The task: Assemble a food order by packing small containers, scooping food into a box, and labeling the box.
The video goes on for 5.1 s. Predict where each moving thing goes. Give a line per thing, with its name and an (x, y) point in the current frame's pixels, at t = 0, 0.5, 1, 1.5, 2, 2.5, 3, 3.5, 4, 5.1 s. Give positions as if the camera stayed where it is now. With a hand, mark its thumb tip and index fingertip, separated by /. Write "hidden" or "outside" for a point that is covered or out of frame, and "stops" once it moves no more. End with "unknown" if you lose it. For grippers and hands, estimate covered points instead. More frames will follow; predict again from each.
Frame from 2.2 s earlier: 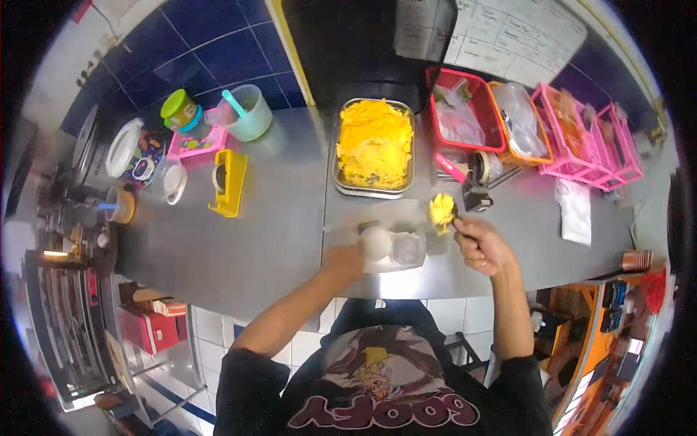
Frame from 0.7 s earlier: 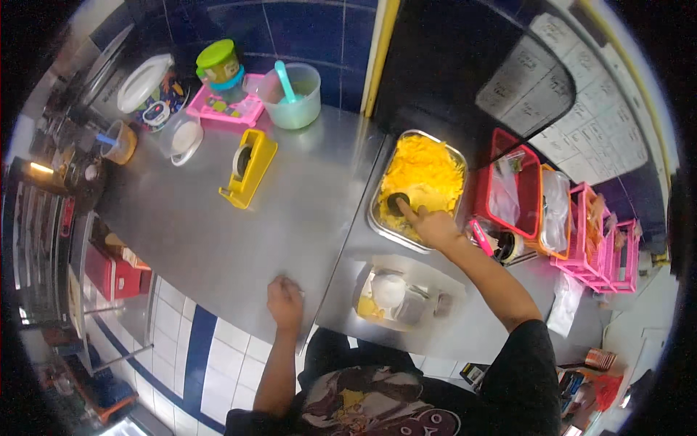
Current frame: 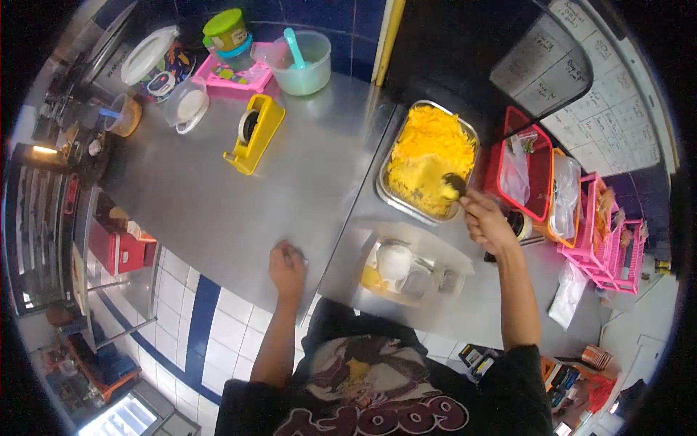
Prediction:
black scoop: (454, 183) (388, 269) (437, 176) stops
white paper receipt: (304, 261) (303, 264) (302, 268) (477, 352) (510, 315) (514, 308) stops
pen: hidden hidden hidden hidden hidden (508, 284) (474, 300) (489, 311) stops
left hand: (291, 247)/(285, 240) (293, 246)/(287, 238) (296, 250)/(292, 242) (464, 335)/(483, 322) (494, 231)/(497, 224) (524, 272)/(523, 260) (492, 303)/(490, 303) (499, 308)/(495, 303) stops
right hand: (463, 201)/(456, 194) (388, 291)/(402, 265) (470, 249)/(493, 235) (469, 332)/(465, 321) (497, 307)/(506, 301) (508, 302)/(513, 297) (497, 312)/(509, 298) stops

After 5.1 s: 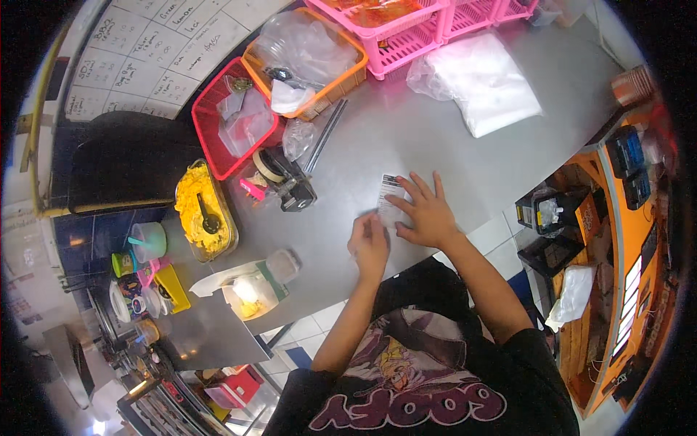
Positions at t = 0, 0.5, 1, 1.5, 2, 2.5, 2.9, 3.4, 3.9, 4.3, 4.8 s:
white and yellow food box: (248, 292) (248, 292) (248, 292) (248, 292) (248, 292) (251, 290) (263, 286) (267, 287) (269, 285) (277, 284) (270, 289)
white paper receipt: (390, 198) (391, 197) (335, 220) stops
pen: (368, 229) (371, 229) (385, 258) (344, 241) (322, 218) (293, 199) stops
black tape dispenser: (284, 179) (284, 179) (284, 179) (287, 172) (298, 177) stops
left hand: (380, 216)/(378, 213) (387, 213)/(388, 210) (383, 230)/(380, 218) (352, 246)/(344, 235) (327, 225)/(326, 235) (218, 304)/(212, 302) (235, 303)/(222, 292) (237, 302)/(235, 293) (243, 301)/(246, 291) (248, 299)/(253, 296) (250, 296)/(231, 276)
right hand: (400, 223)/(392, 194) (400, 224)/(397, 186) (393, 209)/(393, 172) (296, 197)/(306, 140) (338, 191)/(356, 148) (279, 271)/(266, 247) (280, 296)/(257, 282) (280, 296)/(264, 279) (278, 297)/(268, 280) (273, 282)/(280, 268) (262, 289)/(243, 266)

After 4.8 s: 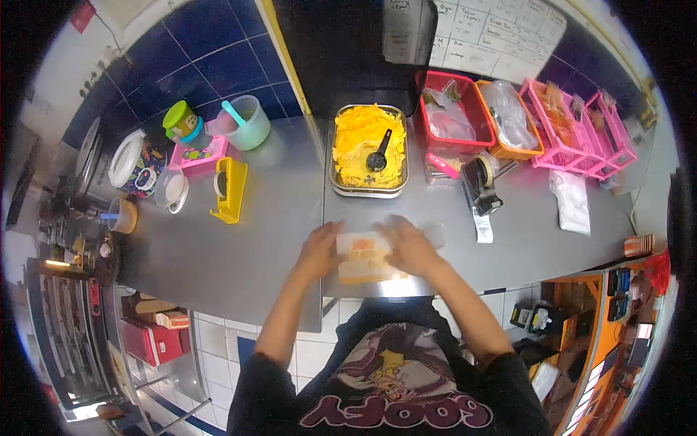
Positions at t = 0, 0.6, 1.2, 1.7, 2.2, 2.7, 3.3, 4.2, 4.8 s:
white and yellow food box: (370, 257) (495, 283) (521, 240) (519, 236) (521, 237) (520, 234) (521, 234) (529, 237) (526, 240)
white paper receipt: (484, 227) (484, 227) (484, 227) (484, 227) (484, 227) (484, 227) (484, 227) (525, 244) (535, 228)
left hand: (346, 253)/(336, 222) (474, 298)/(497, 269) (483, 195)/(476, 198) (476, 203)/(476, 203) (462, 219)/(459, 224) (512, 251)/(505, 258) (454, 219)/(441, 219) (511, 245)/(508, 248) (489, 198)/(476, 198)
right hand: (389, 249)/(388, 217) (501, 308)/(500, 273) (520, 261)/(529, 231) (518, 258)/(527, 227) (520, 256)/(528, 227) (519, 255)/(527, 225) (516, 256)/(528, 225) (520, 239)/(520, 225) (526, 226)/(526, 212)

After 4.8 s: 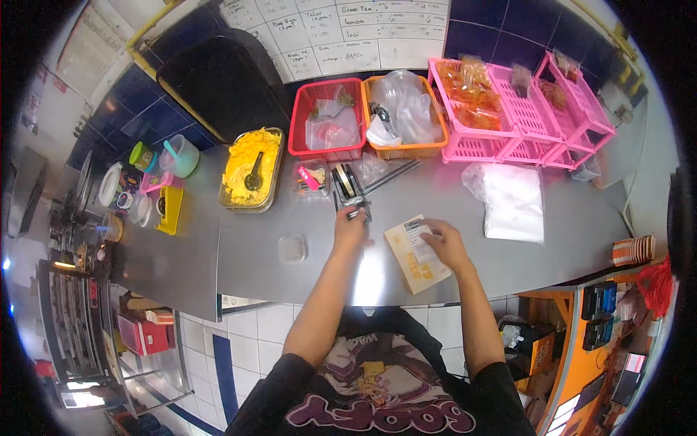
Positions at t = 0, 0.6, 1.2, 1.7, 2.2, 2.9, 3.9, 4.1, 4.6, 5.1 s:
white and yellow food box: (419, 253) (394, 264) (393, 265) (394, 267) (394, 265) (394, 265) (397, 266) (400, 262) (413, 262) (406, 267)
white paper receipt: (421, 239) (410, 250) (411, 248) (412, 249) (409, 241) stops
left hand: (364, 206)/(356, 207) (347, 201)/(352, 202) (346, 230)/(343, 232) (390, 238)/(377, 225) (347, 208)/(350, 210) (407, 265)/(404, 263) (389, 280)/(384, 276) (368, 273)/(373, 268) (406, 281)/(398, 255) (400, 287)/(386, 264)
right hand: (422, 235)/(423, 218) (405, 258)/(412, 231) (404, 264)/(409, 235) (404, 267)/(410, 236) (404, 267)/(415, 234) (417, 265)/(407, 251) (406, 267)/(409, 243) (378, 287)/(400, 246) (410, 283)/(418, 237) (414, 287)/(414, 242)

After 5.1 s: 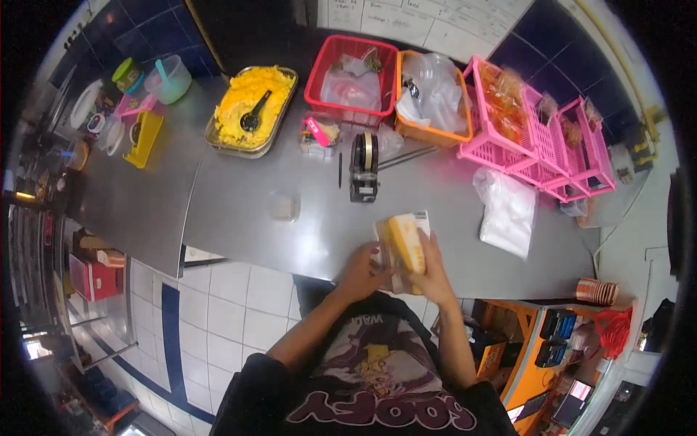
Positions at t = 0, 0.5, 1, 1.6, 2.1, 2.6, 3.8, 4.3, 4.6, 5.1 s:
white and yellow food box: (405, 251) (408, 249) (418, 235) (408, 243) (411, 244) (405, 247) (426, 236) (421, 241) stops
small clear lidded container: (284, 206) (284, 206) (284, 206) (284, 206) (284, 206) (284, 206) (277, 201) (356, 234) (360, 231) (364, 233)
left hand: (392, 270)/(381, 242) (389, 233)/(377, 197) (388, 203)/(383, 191) (370, 224)/(367, 222) (390, 256)/(392, 255) (390, 268)/(388, 262) (296, 199)/(268, 181) (370, 242)/(354, 210) (369, 232)/(358, 207) (384, 248)/(359, 223)
right hand: (409, 273)/(419, 228) (426, 266)/(426, 222) (447, 260)/(452, 238) (431, 272)/(436, 252) (432, 262)/(432, 253) (409, 280)/(416, 244) (404, 237)/(435, 228) (462, 273)/(474, 278) (481, 242)/(487, 240) (491, 206)/(492, 203)

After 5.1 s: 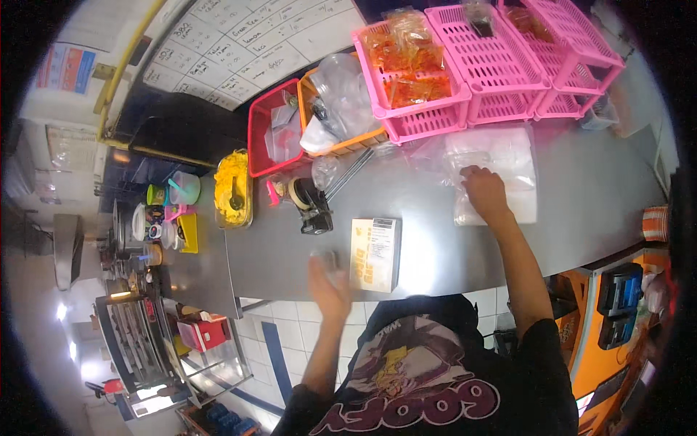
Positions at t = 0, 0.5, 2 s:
white and yellow food box: (375, 254) (376, 253) (361, 226)
pack of white plastic bags: (493, 174) (491, 174) (489, 191)
left hand: (345, 270)/(316, 256) (394, 268)/(362, 251) (368, 229)/(334, 225)
right hand: (470, 175)/(470, 171) (468, 170)/(468, 158) (484, 191)/(482, 186)

